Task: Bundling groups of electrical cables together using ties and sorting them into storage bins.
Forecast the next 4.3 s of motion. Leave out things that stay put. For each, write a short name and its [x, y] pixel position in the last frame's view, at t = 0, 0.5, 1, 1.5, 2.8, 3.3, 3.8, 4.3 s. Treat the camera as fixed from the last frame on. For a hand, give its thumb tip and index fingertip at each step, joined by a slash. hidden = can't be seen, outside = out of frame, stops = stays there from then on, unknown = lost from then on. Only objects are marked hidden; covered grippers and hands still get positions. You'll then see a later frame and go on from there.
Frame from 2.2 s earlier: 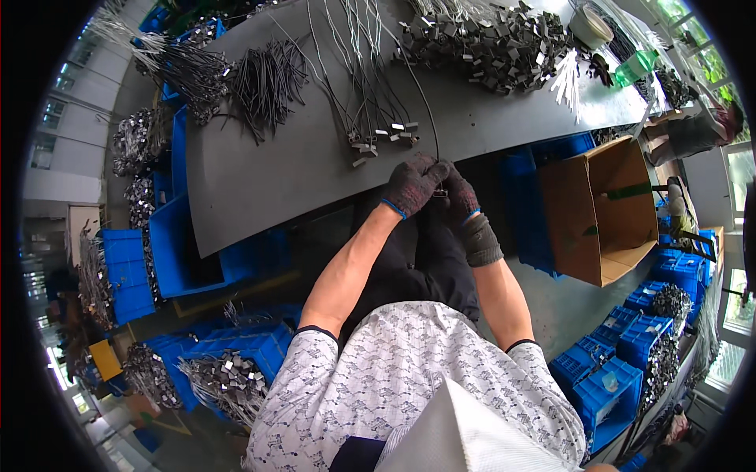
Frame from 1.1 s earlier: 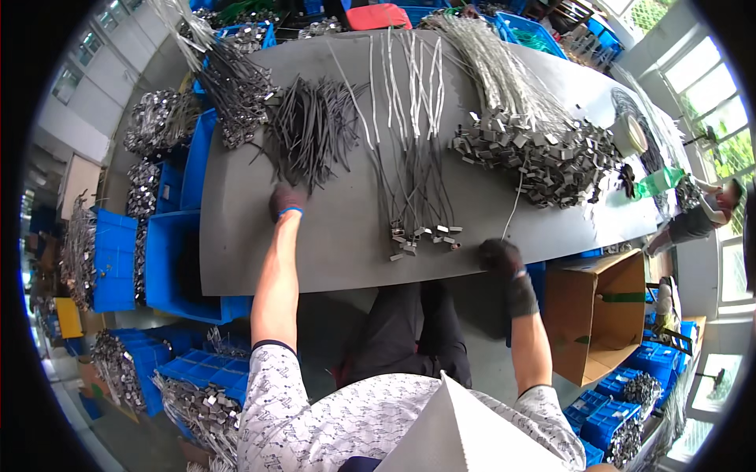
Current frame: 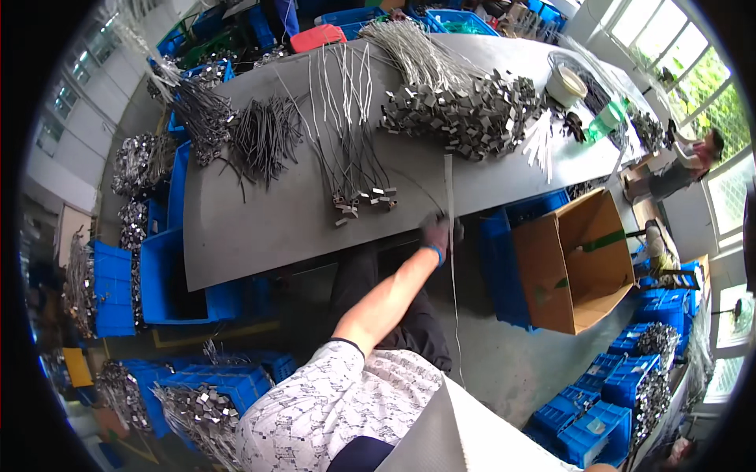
white cable with metal terminal: [454, 277] [436, 262] [411, 228] [368, 168] hidden hidden hidden hidden
black sleeve tube: [416, 184] [402, 144] [394, 167] [369, 174] hidden hidden hidden hidden
white cable with metal terminal: hidden hidden hidden hidden [437, 132] [452, 249] [438, 256] [433, 276]
left hand: [449, 211]/[449, 213] [413, 177]/[412, 179] [408, 205]/[410, 212] [390, 210]/[389, 212] [277, 185]/[273, 191] [385, 206]/[386, 207] [419, 172]/[421, 177] [413, 192]/[413, 196]
right hand: [472, 406]/[469, 401] [478, 388]/[473, 381] [439, 267]/[437, 259] [407, 205]/[398, 208] [428, 162]/[427, 161] [475, 378]/[477, 376] [479, 393]/[478, 389] [482, 390]/[481, 389]

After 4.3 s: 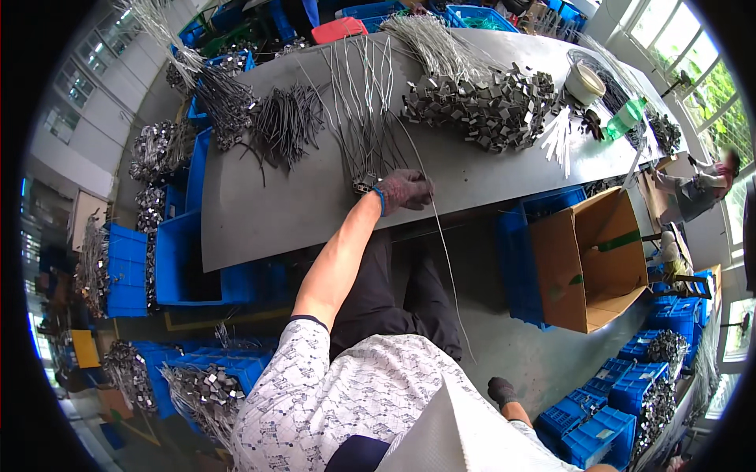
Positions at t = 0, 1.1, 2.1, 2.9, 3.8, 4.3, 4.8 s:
white cable with metal terminal: hidden hidden [481, 228] [448, 252] [414, 132] [340, 138] [340, 138]
black sleeve tube: hidden hidden hidden [368, 107] [420, 161] [336, 155] [336, 155]
left hand: [433, 179]/[432, 183] [341, 162]/[337, 163] [396, 197]/[399, 198] [414, 134]/[415, 137] [428, 207]/[426, 211] [303, 171]/[298, 175] [297, 179]/[291, 182]
right hand: [491, 385]/[491, 385] [445, 109]/[443, 112] [487, 372]/[487, 372] [483, 392]/[484, 391] [439, 203]/[430, 206] [462, 128]/[475, 117] [467, 128]/[480, 125]

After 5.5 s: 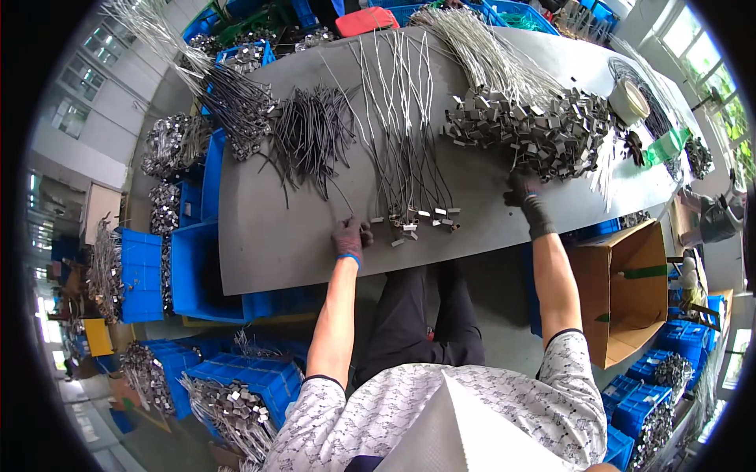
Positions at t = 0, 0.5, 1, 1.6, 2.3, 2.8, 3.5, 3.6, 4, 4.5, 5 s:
white cable with metal terminal: [515, 159] [518, 170] [507, 273] [483, 295] [448, 129] hidden hidden hidden hidden hidden hidden
black sleeve tube: [340, 192] [341, 195] [484, 210] [431, 126] [458, 181] hidden hidden hidden hidden hidden hidden
white cable with metal terminal: hidden hidden hidden hidden hidden hidden [515, 161] [516, 162] [525, 191] [509, 275] [499, 291]
black sleeve tube: hidden hidden hidden hidden hidden [323, 183] [341, 199] [348, 198] [406, 199] [490, 223] [467, 141]
left hand: [356, 216]/[361, 221] [355, 228]/[358, 227] [507, 257]/[505, 258] [469, 173]/[469, 176] [470, 247]/[469, 242] [332, 193]/[317, 191] [350, 230]/[352, 235] [356, 236]/[361, 239] [405, 232]/[411, 231] [513, 250]/[513, 254] [488, 170]/[488, 172]
right hand: [511, 166]/[515, 175] [506, 195]/[498, 196] [489, 417]/[489, 412] [505, 405]/[503, 402] [474, 238]/[478, 226] [504, 149]/[509, 144] [497, 178]/[503, 180] [495, 187]/[502, 188] [513, 225]/[517, 218] [491, 413]/[490, 407] [499, 401]/[498, 398]

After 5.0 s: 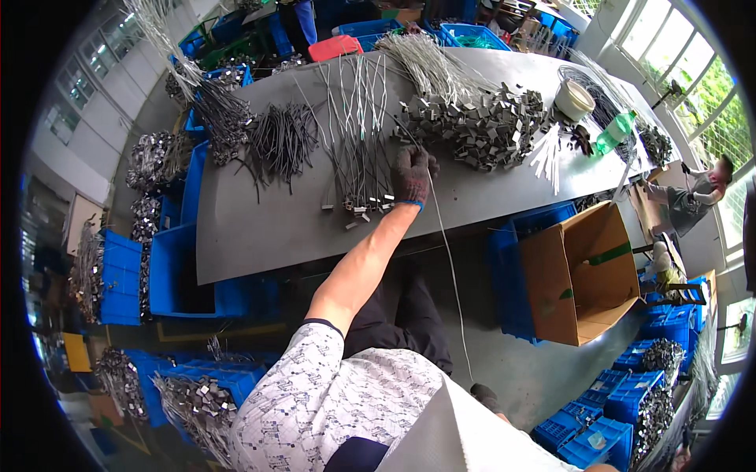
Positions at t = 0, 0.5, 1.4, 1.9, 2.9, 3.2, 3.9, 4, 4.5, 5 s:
white cable with metal terminal: [452, 271] [439, 235] hidden hidden hidden hidden hidden hidden hidden hidden
black sleeve tube: [404, 130] [421, 155] hidden hidden hidden hidden hidden hidden hidden hidden
white cable with metal terminal: hidden hidden hidden [462, 160] [457, 304] [432, 295] [410, 300] [407, 302] [409, 297] [418, 301]
black sleeve tube: hidden hidden hidden [297, 187] [448, 210] [381, 103] [376, 133] [372, 137] [357, 137] [383, 181]
left hand: [424, 151]/[424, 155] [439, 204]/[440, 209] [298, 185]/[292, 190] [309, 204]/[308, 211] [463, 234]/[463, 236] [414, 154]/[415, 157] [382, 164]/[386, 165] [385, 167]/[389, 170] [375, 165]/[378, 169] [393, 221]/[397, 224]
right hand: [474, 395]/[473, 393] [462, 319]/[460, 316] [451, 160]/[461, 152] [452, 179]/[457, 176] [490, 414]/[488, 411] [509, 395]/[508, 396] [503, 389]/[504, 388] [502, 388]/[503, 388] [501, 388]/[501, 391] [486, 384]/[486, 378]

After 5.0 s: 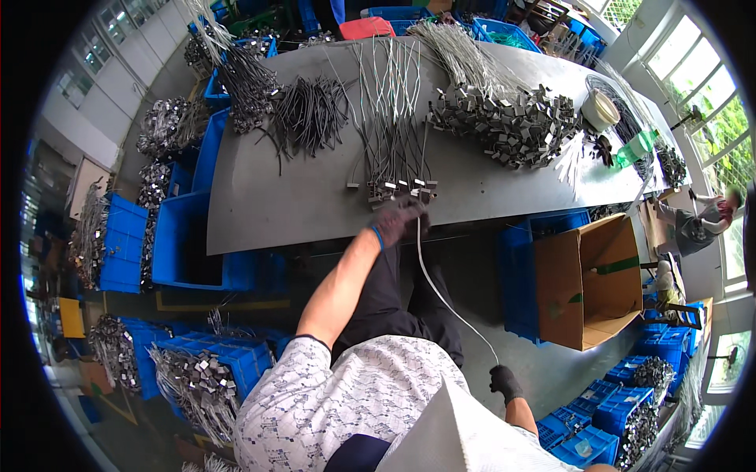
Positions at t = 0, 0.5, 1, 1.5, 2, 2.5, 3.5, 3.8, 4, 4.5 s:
bundle of black-sleeved cables: [393, 124] [393, 124] [393, 124] [399, 128] [408, 139] [413, 142] [313, 101] [313, 109] [317, 105] [326, 93]
white tie strip: hidden hidden hidden hidden hidden hidden [579, 181] [577, 179] [566, 192] [501, 157]
white cable with metal terminal: [435, 289] [416, 115] hidden hidden hidden hidden hidden hidden hidden hidden
left hand: [423, 206]/[426, 210] [441, 225]/[440, 223] [382, 171]/[378, 173] [403, 171]/[400, 171] [410, 185]/[402, 179] [424, 118]/[430, 120] [302, 49]/[305, 35] [295, 53]/[293, 37] [295, 48]/[300, 34] [331, 55]/[341, 32]
right hand: [488, 379]/[488, 373] [450, 209]/[444, 210] [431, 157]/[438, 162] [391, 146]/[411, 154] [405, 169]/[412, 175] [430, 228]/[432, 229] [559, 207]/[560, 208] [569, 206]/[571, 207] [561, 206]/[562, 209] [488, 182]/[490, 179]

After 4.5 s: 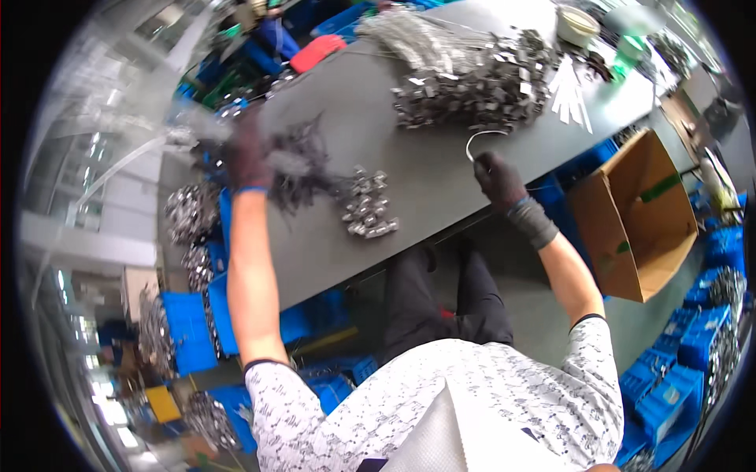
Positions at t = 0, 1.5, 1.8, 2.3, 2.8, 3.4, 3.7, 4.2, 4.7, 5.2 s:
bundle of black-sleeved cables: [278, 159] [296, 154] [297, 152] [294, 154] [282, 162] [287, 154] [292, 149] [291, 159] [289, 167] [304, 156]
white tie strip: [475, 137] [296, 155] [291, 157] [290, 155] [278, 163] [282, 154] [288, 150] [285, 161] [284, 167] [300, 160]
left hand: [259, 129]/[254, 105] [280, 155]/[280, 160] [264, 147]/[270, 148] [285, 128]/[295, 119] [267, 131]/[279, 128] [271, 150]/[273, 145] [242, 151]/[258, 149] [279, 133]/[286, 135] [287, 163]/[291, 142] [288, 148]/[280, 137]
right hand: [476, 167]/[478, 163] [317, 160]/[315, 175] [316, 168]/[322, 179] [288, 108]/[284, 98] [268, 145]/[279, 148] [292, 150]/[292, 149] [321, 144]/[325, 135] [287, 136]/[298, 145] [283, 164]/[281, 150] [320, 160]/[294, 156]

